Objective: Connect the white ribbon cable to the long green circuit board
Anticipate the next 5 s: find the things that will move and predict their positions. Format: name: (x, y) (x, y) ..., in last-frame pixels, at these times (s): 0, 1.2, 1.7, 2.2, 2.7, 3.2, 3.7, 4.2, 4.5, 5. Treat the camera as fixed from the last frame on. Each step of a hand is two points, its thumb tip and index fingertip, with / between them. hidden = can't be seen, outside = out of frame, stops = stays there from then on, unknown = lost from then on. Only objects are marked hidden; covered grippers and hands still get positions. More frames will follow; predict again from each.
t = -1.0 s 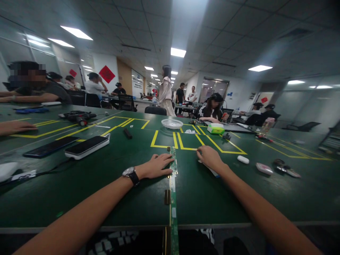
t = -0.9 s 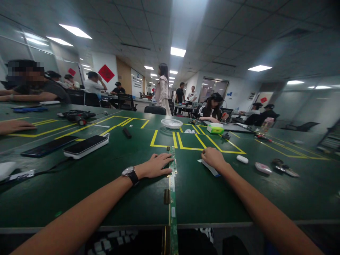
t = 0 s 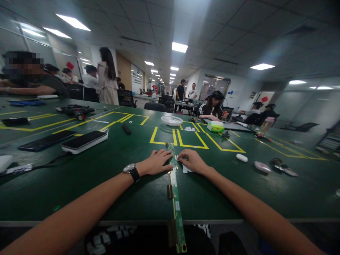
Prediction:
long green circuit board: (175, 188) (173, 186) (189, 151) (190, 151) (189, 151) (189, 151) (185, 151) (179, 187) stops
white ribbon cable: (186, 169) (189, 169) hidden hidden hidden hidden hidden (212, 161) (212, 163) (189, 171)
left hand: (174, 166)/(175, 156) (172, 155)/(173, 153) (172, 156)/(174, 153) (173, 158)/(175, 153) (173, 160)/(176, 155) (173, 160)/(175, 155) (172, 156)/(174, 152) (172, 166)/(173, 155) stops
right hand: (180, 160)/(178, 160) (182, 161)/(173, 160) (201, 148)/(200, 149) (199, 149)/(200, 148) (199, 149)/(200, 148) (198, 150)/(200, 147) (193, 150)/(191, 149) (183, 160)/(179, 159) (205, 151)/(204, 152) (180, 161)/(179, 159)

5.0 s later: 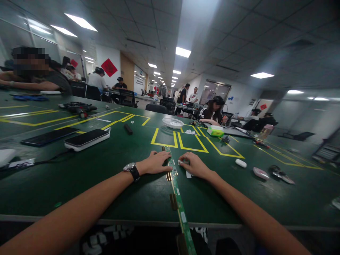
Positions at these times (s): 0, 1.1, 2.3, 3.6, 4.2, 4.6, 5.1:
long green circuit board: (177, 191) (172, 194) (188, 155) (170, 186) (175, 190) stops
left hand: (173, 169)/(173, 157) (173, 169)/(176, 158) (173, 158)/(175, 152) (174, 170)/(175, 159) (176, 172)/(176, 161) stops
right hand: (180, 164)/(179, 162) (178, 165)/(175, 156) (200, 153)/(200, 151) (195, 155)/(192, 153) (182, 163)/(181, 163) stops

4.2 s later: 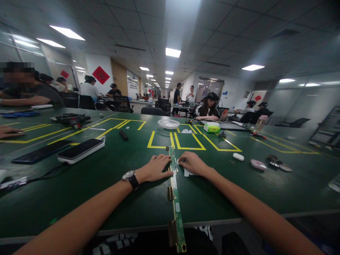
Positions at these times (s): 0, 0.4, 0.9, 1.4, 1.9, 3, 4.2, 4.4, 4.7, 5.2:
long green circuit board: (175, 191) (176, 192) (175, 192) (171, 192) (171, 192) (185, 154) (173, 189) stops
white ribbon cable: (187, 172) (187, 173) (187, 173) (189, 172) (192, 172) hidden (208, 163) (205, 164) (200, 165) (185, 171)
left hand: (174, 173)/(173, 162) (175, 173)/(174, 162) (175, 174)/(175, 163) (173, 174)/(176, 163) (173, 174)/(176, 163) (171, 163)/(173, 156) (171, 170)/(172, 158) stops
right hand: (180, 163)/(178, 163) (180, 163)/(178, 163) (179, 163)/(178, 163) (179, 164)/(178, 164) (181, 161)/(178, 162) (194, 151)/(196, 150) (177, 168)/(170, 165) (192, 153)/(190, 151) (194, 156)/(192, 156) (179, 162)/(177, 160)

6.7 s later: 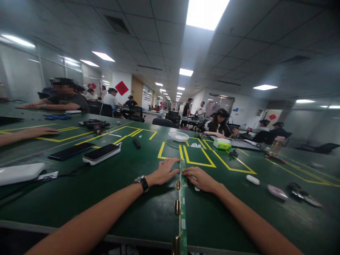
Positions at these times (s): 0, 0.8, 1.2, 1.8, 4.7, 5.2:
long green circuit board: (182, 202) (196, 165) (197, 164) (197, 165) (204, 164) (204, 164)
white ribbon cable: (197, 188) (213, 173) (220, 177) (220, 177) (220, 177) (215, 182)
right hand: (189, 176)/(182, 175) (213, 164)/(213, 165) (213, 165)/(212, 167) (239, 169)/(232, 161) unknown

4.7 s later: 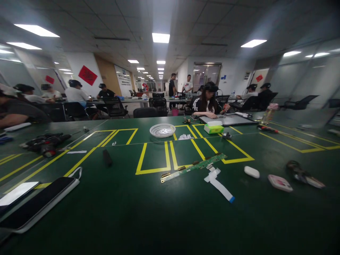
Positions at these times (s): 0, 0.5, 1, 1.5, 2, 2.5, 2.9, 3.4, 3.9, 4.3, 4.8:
long green circuit board: (195, 166) (195, 166) (174, 214) (177, 218) (178, 219) (180, 219) (178, 222) (178, 219) (181, 205) (189, 168) (192, 167)
white ribbon cable: (219, 186) (213, 193) (207, 199) (201, 206) (199, 206) (200, 208) (201, 206) (202, 205) (206, 207) (208, 186) (209, 186)

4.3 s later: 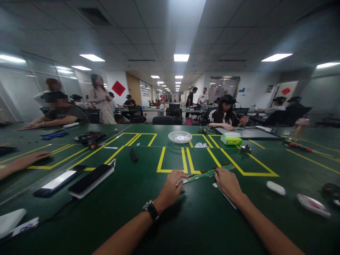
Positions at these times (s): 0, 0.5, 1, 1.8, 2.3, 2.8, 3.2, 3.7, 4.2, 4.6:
long green circuit board: (205, 174) (207, 174) (191, 203) (194, 229) (197, 229) (195, 229) (195, 229) (195, 228) (193, 218) (192, 209)
white ribbon cable: (224, 195) (226, 195) (226, 190) (212, 207) (209, 209) (210, 208) (211, 209) (210, 209) stops
left hand: (182, 181)/(188, 180) (185, 187)/(193, 184) (185, 183)/(188, 176) (190, 193)/(191, 181) (191, 190)/(192, 179) (192, 192)/(193, 179) unknown
right hand: (216, 173)/(214, 172) (218, 173)/(216, 169) (201, 196)/(190, 194) (199, 193)/(197, 187) (196, 195)/(194, 190) (197, 196)/(193, 183) (197, 196)/(193, 184) (197, 195)/(194, 187) (197, 196)/(194, 194) (197, 196)/(193, 193)

